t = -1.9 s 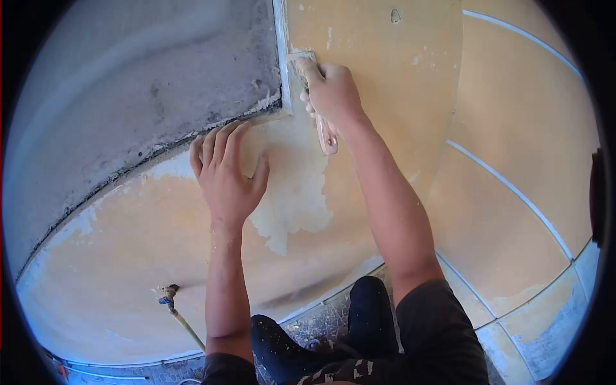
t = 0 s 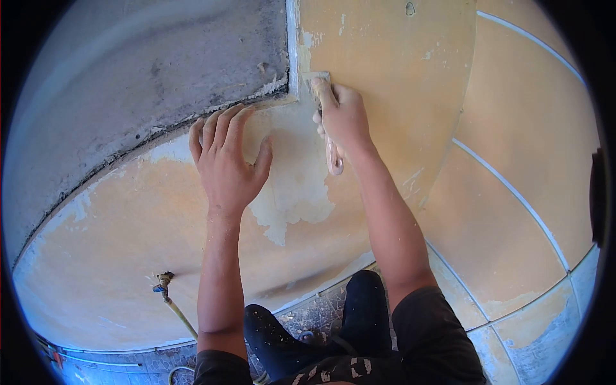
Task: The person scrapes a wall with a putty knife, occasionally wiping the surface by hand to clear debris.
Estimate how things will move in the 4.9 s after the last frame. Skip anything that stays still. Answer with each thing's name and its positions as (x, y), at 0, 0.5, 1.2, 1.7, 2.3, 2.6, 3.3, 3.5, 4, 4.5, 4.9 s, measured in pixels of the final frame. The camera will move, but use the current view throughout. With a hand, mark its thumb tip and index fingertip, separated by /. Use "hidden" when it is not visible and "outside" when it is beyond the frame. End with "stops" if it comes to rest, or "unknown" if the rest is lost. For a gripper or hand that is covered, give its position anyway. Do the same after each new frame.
putty knife with pale handle: (325, 117) (321, 102) (322, 198) (333, 304) (329, 303) (330, 304) (331, 307) (331, 307) (330, 308) (329, 306) (296, 190)
right hand: (312, 74)/(315, 100) (311, 68)/(314, 92) (314, 168)/(317, 190) (328, 284)/(327, 296) (322, 286)/(326, 295) (322, 286)/(325, 296) (320, 290)/(324, 298) (320, 292)/(324, 300) (319, 295)/(323, 302) (319, 289)/(320, 299) (284, 166)/(288, 181)

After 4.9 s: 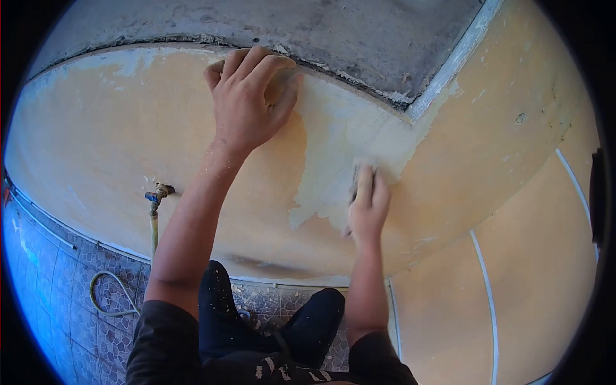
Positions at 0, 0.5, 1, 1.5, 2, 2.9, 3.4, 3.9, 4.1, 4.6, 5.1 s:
putty knife with pale handle: (358, 194) (361, 151) (357, 155) (355, 159) (353, 153) (347, 149) (349, 154) (342, 156) (342, 142) (339, 151) (335, 150)
left hand: (291, 78)/(290, 66) (293, 81)/(290, 66) (294, 89)/(289, 70) (294, 92)/(288, 68) (297, 92)/(291, 68) (290, 93)/(290, 68) (287, 94)/(288, 67) (286, 94)/(287, 67) (286, 95)/(289, 67) (281, 92)/(288, 67) (279, 93)/(287, 69)
right hand: (364, 168)/(355, 182) (360, 114)/(353, 135) (355, 111)/(350, 133) (354, 117)/(351, 138) (351, 115)/(347, 138) (345, 110)/(342, 130) (348, 113)/(344, 133) (339, 112)/(339, 134) (339, 102)/(337, 124) (335, 110)/(334, 134) (333, 108)/(330, 130)

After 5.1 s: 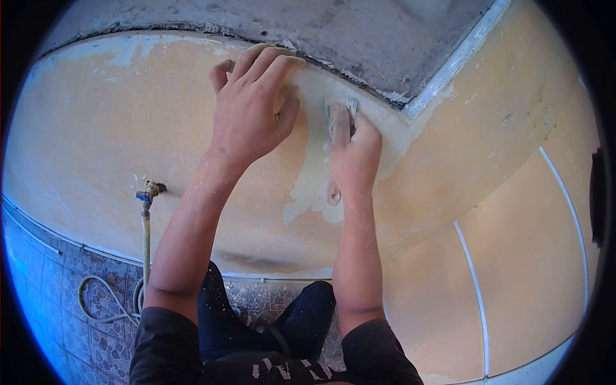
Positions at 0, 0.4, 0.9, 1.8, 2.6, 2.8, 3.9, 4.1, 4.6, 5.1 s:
putty knife with pale handle: (338, 146) (342, 149) (340, 117) (264, 303) (257, 305) (257, 306) (263, 305) stops
left hand: (287, 89)/(299, 65) (289, 89)/(301, 65) (294, 90)/(307, 65) (338, 152)/(350, 113) (308, 148)/(320, 100) (292, 170)/(309, 132) (281, 124)/(298, 82) (287, 133)/(302, 93) (297, 128)/(304, 94) (295, 126)/(302, 92)
right hand: (338, 106)/(332, 127) (343, 104)/(338, 127) (342, 95)/(340, 114) (269, 285)/(262, 295) (253, 291)/(255, 292) (254, 291)/(255, 293) (259, 291)/(259, 293) stops

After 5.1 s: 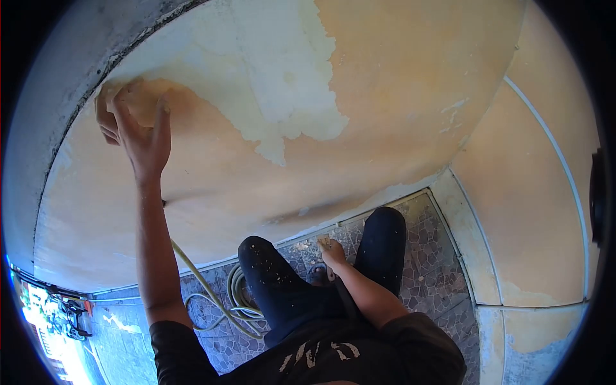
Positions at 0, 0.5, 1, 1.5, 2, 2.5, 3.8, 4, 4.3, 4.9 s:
putty knife with pale handle: (327, 256) (326, 256) (339, 185) (337, 154) (335, 154) (340, 151) (342, 149) (343, 146) (344, 147) (345, 136)
left hand: (165, 95)/(135, 77) (166, 91)/(133, 72) (267, 6)/outside (269, 8)/outside (273, 9)/outside (274, 11)/outside (276, 11)/outside stops
right hand: (317, 242)/(323, 245) (318, 239)/(322, 242) (346, 164)/(336, 178) (347, 129)/(335, 145) (345, 125)/(335, 143) (347, 124)/(344, 145) (347, 120)/(347, 142) (347, 118)/(347, 140) (347, 118)/(347, 140) (348, 111)/(349, 133)

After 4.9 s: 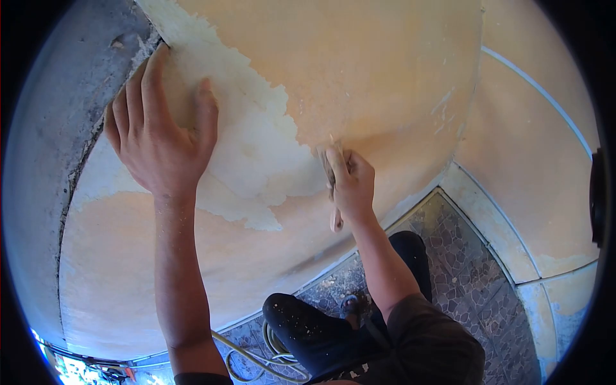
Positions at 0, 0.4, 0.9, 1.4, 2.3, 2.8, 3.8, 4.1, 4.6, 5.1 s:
right hand: (329, 155)/(337, 179) (327, 159)/(336, 183) (326, 155)/(334, 180) (336, 171)/(331, 182) (318, 191)/(325, 157) (324, 195)/(323, 154) (326, 194)/(320, 165) (322, 191)/(322, 162) (323, 182)/(320, 156) (324, 188)/(322, 164)

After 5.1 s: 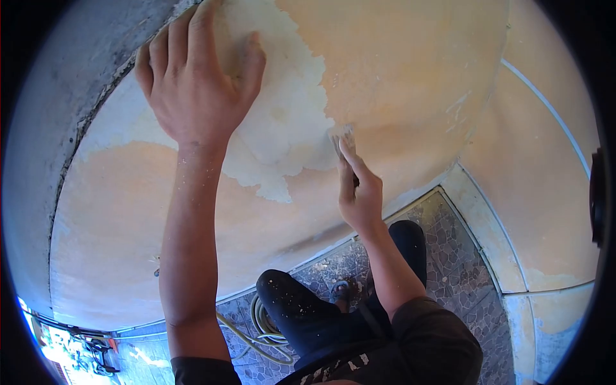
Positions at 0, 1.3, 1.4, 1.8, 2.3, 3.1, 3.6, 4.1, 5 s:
putty knife with pale handle: (349, 164) (347, 168) (345, 175) (344, 170) (343, 172) (331, 191) (338, 227) (364, 255) (402, 228)
left hand: (248, 34)/outside (251, 33)/outside (248, 33)/outside (252, 31)/outside (251, 34)/outside (250, 35)/outside (243, 36)/outside (289, 106)/(281, 51) (129, 135)/(90, 105)
right hand: (342, 165)/(344, 140) (346, 137)/(341, 166) (345, 145)/(340, 173) (345, 139)/(341, 169) (341, 137)/(338, 168) (325, 169)/(326, 193) (332, 206)/(325, 217) (364, 229)/(353, 241) (410, 192)/(394, 206)

